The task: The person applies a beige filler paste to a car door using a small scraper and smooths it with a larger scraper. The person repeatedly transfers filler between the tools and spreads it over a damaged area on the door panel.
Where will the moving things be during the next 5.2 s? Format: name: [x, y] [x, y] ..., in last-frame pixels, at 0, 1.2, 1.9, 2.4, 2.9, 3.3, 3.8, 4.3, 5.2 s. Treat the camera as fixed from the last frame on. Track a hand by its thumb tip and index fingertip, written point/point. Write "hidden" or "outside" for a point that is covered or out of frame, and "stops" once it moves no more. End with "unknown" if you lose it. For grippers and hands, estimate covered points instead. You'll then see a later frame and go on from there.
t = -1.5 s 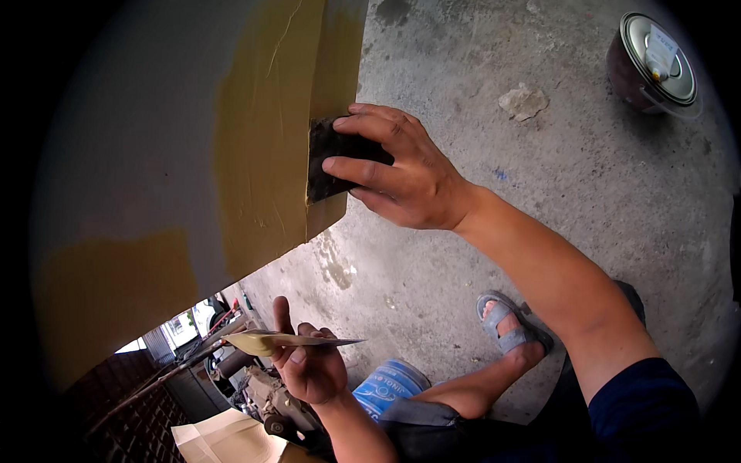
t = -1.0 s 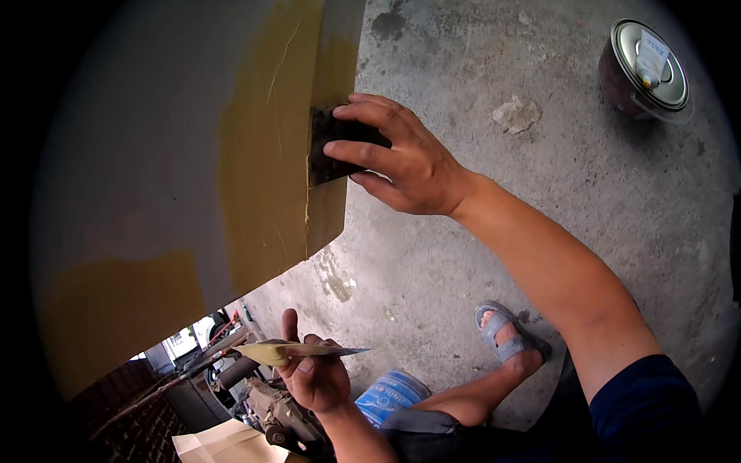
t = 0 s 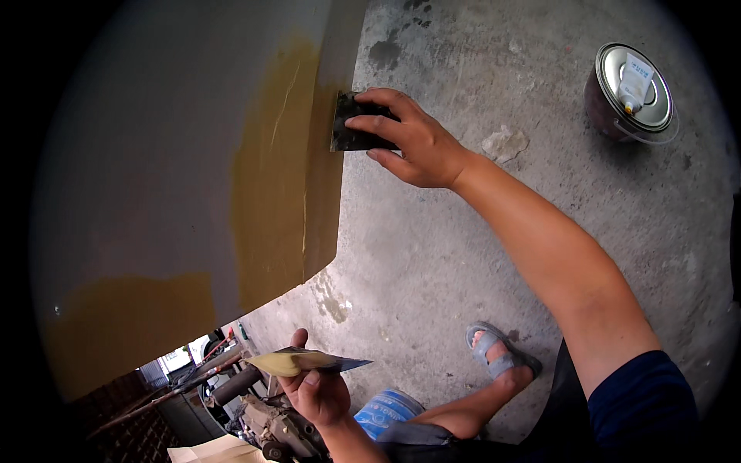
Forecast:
wide dark metal scraper with beige filler: [307, 362] [309, 348] [220, 355] [222, 373] [221, 379] [210, 389] [213, 382] [208, 383] [219, 378]
smaller mottled dark metal scraper: [364, 122] [415, 283] [343, 81] [344, 74] [332, 178] [327, 255] [344, 289] [339, 289] [348, 283]
left hand: [311, 381]/[280, 346] [320, 386]/[291, 364] [237, 388]/[191, 351] [233, 388]/[197, 338] [233, 389]/[203, 357] [237, 391]/[200, 373] [236, 392]/[192, 368] [235, 392]/[187, 363] [247, 391]/[195, 353]
right hand: [375, 149]/[349, 124] [429, 311]/[411, 280] [357, 100]/[350, 84] [358, 91]/[351, 79] [336, 205]/[337, 168] [329, 283]/[328, 241] [341, 317]/[342, 277] [336, 315]/[338, 278] [350, 304]/[347, 269]

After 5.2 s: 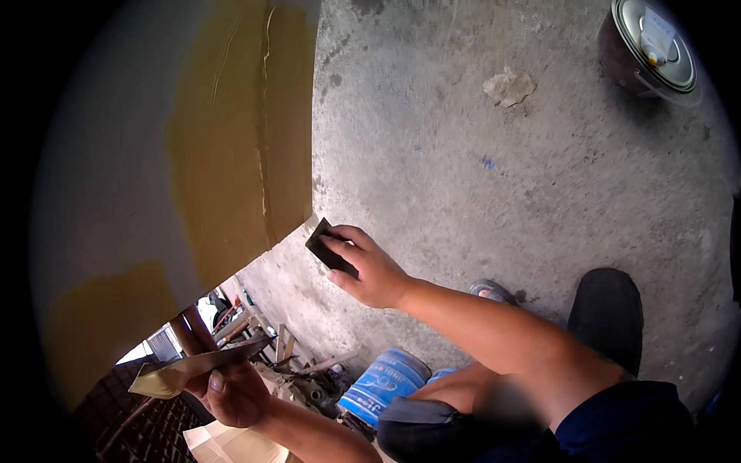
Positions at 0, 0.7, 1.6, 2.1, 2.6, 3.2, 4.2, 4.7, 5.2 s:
wide dark metal scraper with beige filler: [197, 368] [301, 306] [218, 337] [220, 334] [221, 339] [212, 341] [209, 345] stops
smaller mottled dark metal scraper: [330, 248] [354, 290] [317, 53] [305, 35] [298, 75] [295, 98] [323, 234] [320, 218] [317, 206]
left hand: [226, 379]/[170, 345] [315, 361]/[280, 328] [230, 360]/[188, 328] [229, 359]/[189, 325] [228, 358]/[187, 326] [225, 362]/[181, 326] stops
right hand: [335, 271]/[329, 233] [385, 320]/[354, 299] [327, 74]/[319, 52] [320, 55]/[312, 34] [310, 95]/[308, 72] [309, 129]/[307, 98] [327, 257]/[323, 220] [319, 250]/[321, 210] [313, 244]/[317, 202]

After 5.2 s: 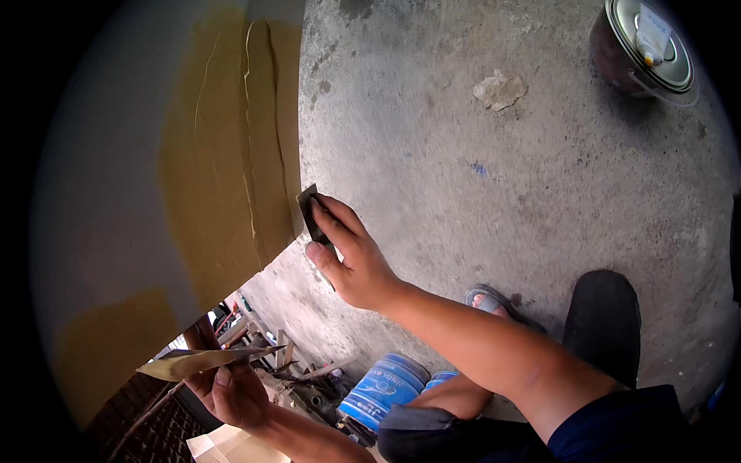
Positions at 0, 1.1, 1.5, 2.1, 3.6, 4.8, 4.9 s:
wide dark metal scraper with beige filler: [206, 362] [287, 382] [293, 437] [342, 390] [380, 346] [396, 364] [343, 351]
smaller mottled dark metal scraper: [314, 216] [459, 308] [415, 409] outside [464, 443] [540, 301] [551, 334]
left hand: [225, 379]/[175, 344] [315, 422]/[268, 388] outside/[293, 452] [336, 400]/[321, 368] [380, 375]/[369, 328] [376, 389]/[359, 340] [358, 386]/[328, 342]
right hand: [311, 255]/[314, 212] [465, 344]/[435, 304] [430, 413]/[406, 374] outside [466, 440]/[444, 441] [557, 319]/[541, 249] [562, 344]/[554, 281]

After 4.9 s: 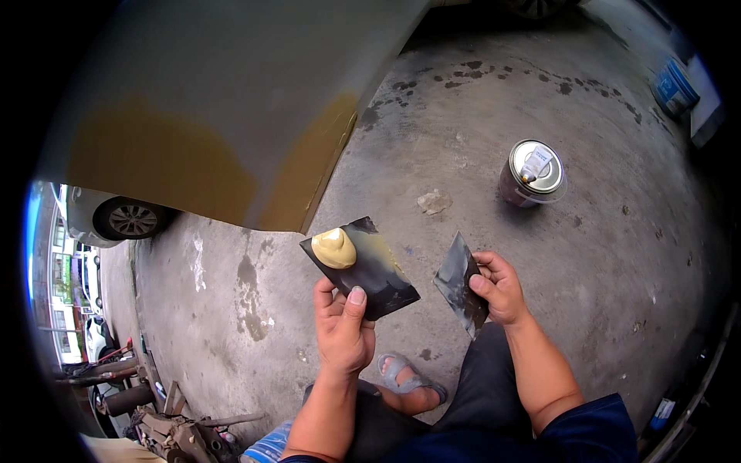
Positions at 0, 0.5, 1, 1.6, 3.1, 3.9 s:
wide dark metal scraper with beige filler: [359, 269] [430, 269] [367, 303] [322, 266] [248, 269] [241, 274]
smaller mottled dark metal scraper: [462, 285] [433, 283] [405, 281] [386, 241] [353, 124] [355, 124]
left hand: [361, 295]/[347, 268] [389, 303]/[397, 283] [349, 315]/[349, 285] [319, 290]/[306, 259] [247, 291]/[230, 250] [238, 296]/[221, 255]
right hand: [468, 281]/[459, 260] [449, 272]/[447, 246] [437, 283]/[424, 271] [403, 250]/[389, 234] [362, 145]/[360, 115] [365, 142]/[362, 113]

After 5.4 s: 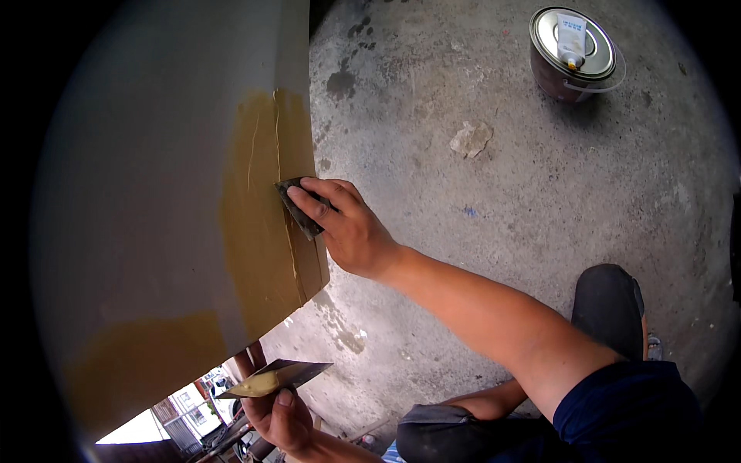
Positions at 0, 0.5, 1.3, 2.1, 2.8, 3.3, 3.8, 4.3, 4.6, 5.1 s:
wide dark metal scraper with beige filler: [274, 377] [274, 378] [273, 378] [378, 378] [303, 369] [278, 373] [273, 373] [267, 386] [266, 392] [278, 384]
smaller mottled dark metal scraper: [303, 206] [313, 253] [324, 305] [389, 376] [419, 182] [306, 84] [299, 138] [316, 231] [324, 281] [345, 397]
left hand: [284, 397]/[248, 362] [287, 396]/[239, 362] [285, 396]/[237, 359] [372, 391]/[352, 357] [318, 395]/[277, 373] [293, 395]/[241, 375] [284, 391]/[237, 372] [280, 400]/[228, 377] [277, 407]/[226, 382] [304, 410]/[265, 390]
right hand: [326, 217]/[294, 193] [333, 265]/[302, 245] [344, 316]/[312, 301] [403, 377]/[355, 360] [431, 197]/[414, 161] [313, 101]/[311, 75] [303, 165]/[296, 128] [323, 267]/[307, 226] [337, 314]/[313, 274] [388, 414]/[341, 389]

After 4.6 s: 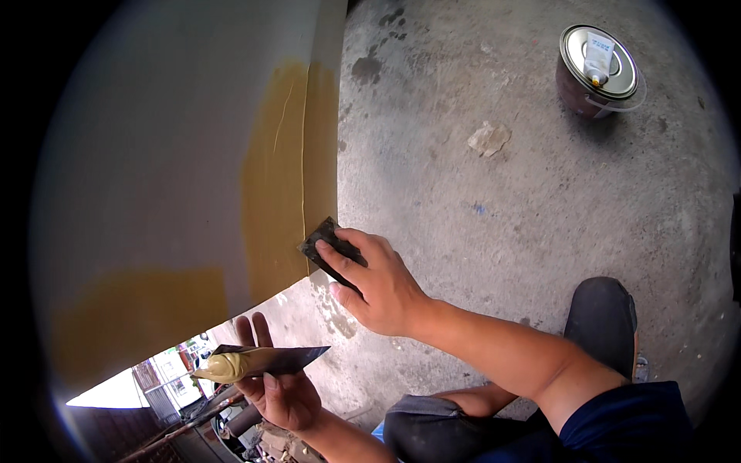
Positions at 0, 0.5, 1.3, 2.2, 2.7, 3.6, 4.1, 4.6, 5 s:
wide dark metal scraper with beige filler: [261, 361] [274, 355] [283, 368] [285, 372] [293, 369] [283, 373] [294, 369] [297, 362] [291, 377]
smaller mottled dark metal scraper: [333, 255] [344, 372] [326, 66] [321, 257] [348, 352] [326, 168] [351, 308] [399, 291] [347, 277]
left hand: [270, 377]/[221, 347] [297, 383]/[259, 359] [291, 394]/[253, 371] [293, 397]/[254, 375] [300, 394]/[264, 370] [292, 398]/[255, 370] [301, 392]/[267, 368] [310, 387]/[274, 370] [305, 400]/[268, 383]
right hand: [342, 289]/[324, 246] [385, 394]/[342, 363] [328, 97]/[329, 65] [335, 297]/[313, 247] [378, 390]/[342, 349] [327, 199]/[324, 155] [360, 343]/[342, 301] [412, 323]/[395, 291] [372, 308]/[344, 283]

